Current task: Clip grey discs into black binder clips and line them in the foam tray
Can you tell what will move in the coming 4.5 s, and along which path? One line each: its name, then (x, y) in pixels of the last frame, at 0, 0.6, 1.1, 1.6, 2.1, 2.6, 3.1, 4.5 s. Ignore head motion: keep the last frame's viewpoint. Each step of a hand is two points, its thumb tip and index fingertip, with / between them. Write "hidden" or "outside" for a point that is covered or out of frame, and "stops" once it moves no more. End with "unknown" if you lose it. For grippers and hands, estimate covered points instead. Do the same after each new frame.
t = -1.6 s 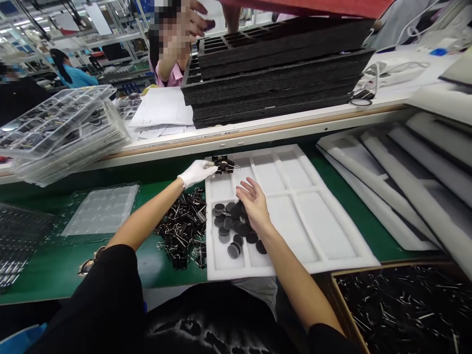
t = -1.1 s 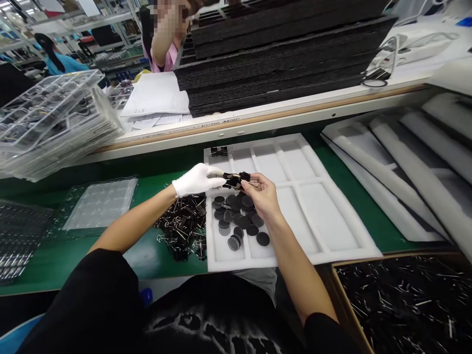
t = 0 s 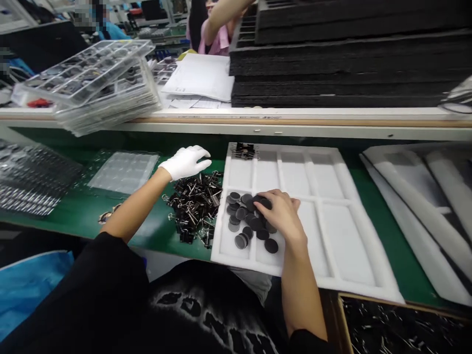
grey disc: (260, 201) (258, 197) (256, 199) (257, 198) (245, 199) (236, 201) (232, 193) (232, 215)
rose-gold watch case: hidden hidden hidden (117, 231) (130, 218) (222, 197) (230, 194) (233, 209)
left hand: (209, 162)/(208, 157) (117, 230)/(101, 217) (153, 226)/(133, 207) (129, 233)/(113, 225) (139, 221)/(124, 208) (221, 206)/(216, 180) (230, 202)/(229, 176) (205, 182)/(199, 195)
right hand: (257, 201)/(256, 197) (256, 200)/(260, 193) (252, 201)/(256, 193) (253, 200)/(256, 192) (240, 205)/(245, 191) (240, 202)/(239, 201) (236, 202)/(230, 199) (234, 210)/(232, 206)

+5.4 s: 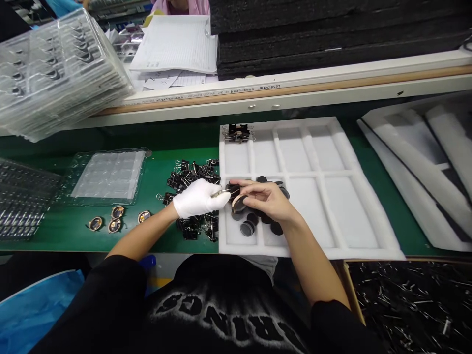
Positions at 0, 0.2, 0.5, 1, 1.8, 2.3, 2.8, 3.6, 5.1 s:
grey disc: (239, 204) (248, 184) (248, 186) (263, 176) (245, 191) (244, 195) (248, 192) (250, 202) (248, 154)
rose-gold watch case: (237, 201) (249, 182) (248, 185) (261, 177) (244, 189) (243, 192) (248, 190) (249, 203) (248, 153)
black binder clip: (232, 191) (232, 185) (237, 187) (263, 187) hidden hidden hidden (257, 201) (256, 154)
black binder clip: hidden hidden hidden hidden (198, 173) (234, 186) (231, 189) (237, 202) (240, 152)
left hand: (227, 195)/(208, 200) (222, 191)/(206, 198) (229, 194)/(212, 201) (206, 165)/(190, 176) (199, 166)/(189, 174) (229, 194)/(206, 194) (221, 192)/(202, 195) (229, 204)/(208, 202) (241, 157)/(234, 159)
right hand: (242, 200)/(239, 196) (251, 181)/(248, 181) (247, 184)/(247, 183) (259, 169)/(257, 176) (241, 192)/(236, 190) (240, 198)/(234, 195) (242, 195)/(240, 196) (240, 209)/(240, 207) (258, 171)/(271, 151)

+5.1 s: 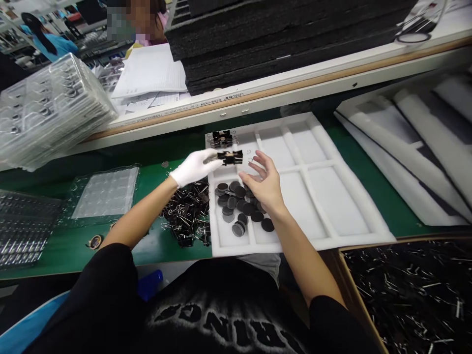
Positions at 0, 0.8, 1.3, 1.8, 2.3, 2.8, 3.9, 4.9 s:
rose-gold watch case: (230, 157) (222, 147) stops
black binder clip: (237, 157) (228, 148) stops
black binder clip: (223, 157) (217, 149) stops
grey disc: hidden (244, 190) (238, 192) (226, 192) (228, 187) (229, 189) stops
rose-gold watch case: hidden hidden (146, 231) (175, 200) (224, 188) (227, 188) (230, 183) (230, 188)
black binder clip: hidden hidden hidden hidden hidden hidden (228, 175) (219, 185)
left hand: (223, 162)/(219, 164) (189, 164)/(187, 159) (147, 239)/(143, 220) (177, 208)/(168, 184) (221, 195)/(227, 167) (190, 173)/(194, 171) (225, 174)/(218, 178) (217, 192)/(198, 195)
right hand: (238, 173)/(250, 153) (236, 191)/(240, 190) (232, 190)/(243, 187) (226, 192)/(231, 187) (227, 197)/(223, 188) (224, 194)/(231, 187) stops

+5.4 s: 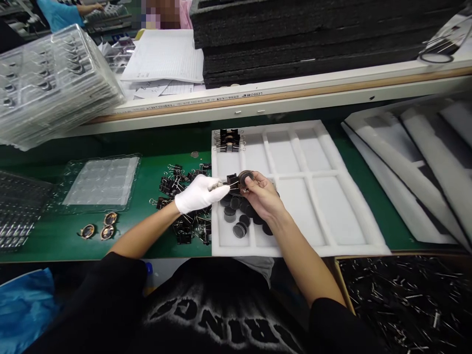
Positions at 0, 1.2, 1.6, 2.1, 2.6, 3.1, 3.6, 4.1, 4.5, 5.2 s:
grey disc: (246, 179) (242, 183) (235, 193) (231, 205) (239, 195) (238, 196) (239, 169) (229, 152) hidden hidden
rose-gold watch case: (246, 180) (240, 184) (235, 190) (231, 202) (238, 195) (237, 196) (239, 168) (229, 151) stops
black binder clip: (232, 182) (243, 195) hidden hidden hidden (245, 197) (246, 169) (235, 151) stops
black binder clip: hidden (201, 160) (234, 181) (227, 188) (226, 196) (226, 194) (232, 169) (224, 151) stops
rose-gold watch case: (88, 231) (88, 231) (88, 231) (88, 231) (88, 231) (88, 231) (88, 231) (88, 231) (88, 231) (116, 232)
left hand: (229, 188)/(211, 195) (202, 159)/(196, 162) (229, 184)/(219, 186) (221, 191)/(201, 193) (216, 191)/(193, 194) (218, 189)/(206, 197) (228, 164)/(227, 166) (223, 154)/(219, 150) (185, 157)/(183, 153) (131, 230)/(114, 221)
right hand: (245, 177)/(247, 177) (242, 180)/(236, 180) (232, 194)/(226, 191) (229, 206)/(222, 203) (231, 199)/(225, 196) (231, 197)/(224, 193) (237, 186)/(257, 152) (250, 174)/(247, 168) (238, 191)/(237, 187) (238, 194)/(236, 189)

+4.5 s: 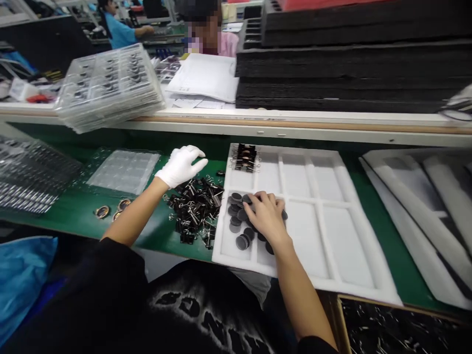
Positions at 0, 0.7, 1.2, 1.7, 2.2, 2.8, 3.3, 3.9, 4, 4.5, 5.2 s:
grey disc: (248, 200) (248, 202) (251, 199) (245, 198) (244, 192) (248, 198) (250, 196) (247, 198) (245, 201) (245, 208) (258, 192)
rose-gold watch case: (103, 211) (127, 218) (140, 221) (155, 217) (239, 196) (247, 199) (248, 198) (246, 198) (244, 200) (244, 205) (258, 191)
black binder clip: hidden hidden hidden hidden hidden hidden hidden (193, 172) (199, 173) (245, 192) (236, 189)
left hand: (204, 161)/(203, 157) (139, 219)/(126, 207) (150, 217)/(131, 210) (164, 216)/(143, 199) (244, 200)/(249, 171) (230, 192)/(227, 178) (193, 177)/(188, 180) (196, 168)/(185, 176) (202, 167)/(194, 176) (242, 192)/(225, 193) (229, 193)/(217, 198)
right hand: (247, 202)/(247, 198) (246, 205)/(244, 200) (255, 198)/(252, 197) (246, 200)/(247, 195) (249, 199)/(244, 195) (246, 199)/(248, 194) (248, 197)/(252, 194) (246, 198)/(249, 195) (243, 202)/(246, 197) (244, 209)/(245, 201) (257, 192)/(258, 189)

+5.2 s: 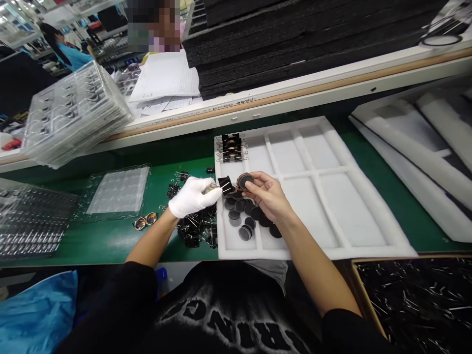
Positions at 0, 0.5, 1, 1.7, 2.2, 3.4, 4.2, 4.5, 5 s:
grey disc: (245, 182) (236, 196) (241, 188) (242, 184) (249, 182) (245, 190) (236, 204) (234, 205) (237, 197)
rose-gold watch case: (243, 182) (234, 194) (237, 188) (241, 182) (249, 182) (243, 190) (235, 201) (234, 202) (236, 197)
black binder clip: (225, 184) (229, 182) (242, 174) (229, 173) (240, 176) (240, 202) hidden hidden hidden
black binder clip: hidden hidden hidden hidden hidden (210, 190) (228, 194) (224, 197) (221, 197)
left hand: (218, 190)/(208, 198) (223, 184)/(214, 190) (223, 155)/(234, 168) (219, 141)/(225, 166) (232, 144)/(232, 169) (212, 188)/(211, 191) (227, 195)/(210, 200) (220, 198)/(203, 205) (215, 199)/(198, 202)
right hand: (243, 183)/(246, 179) (234, 197)/(236, 192) (237, 190)/(234, 188) (238, 187)/(243, 181) (242, 184)/(246, 178) (236, 191)/(235, 190) (228, 207)/(225, 203) (227, 208)/(223, 205) (233, 200)/(232, 198)

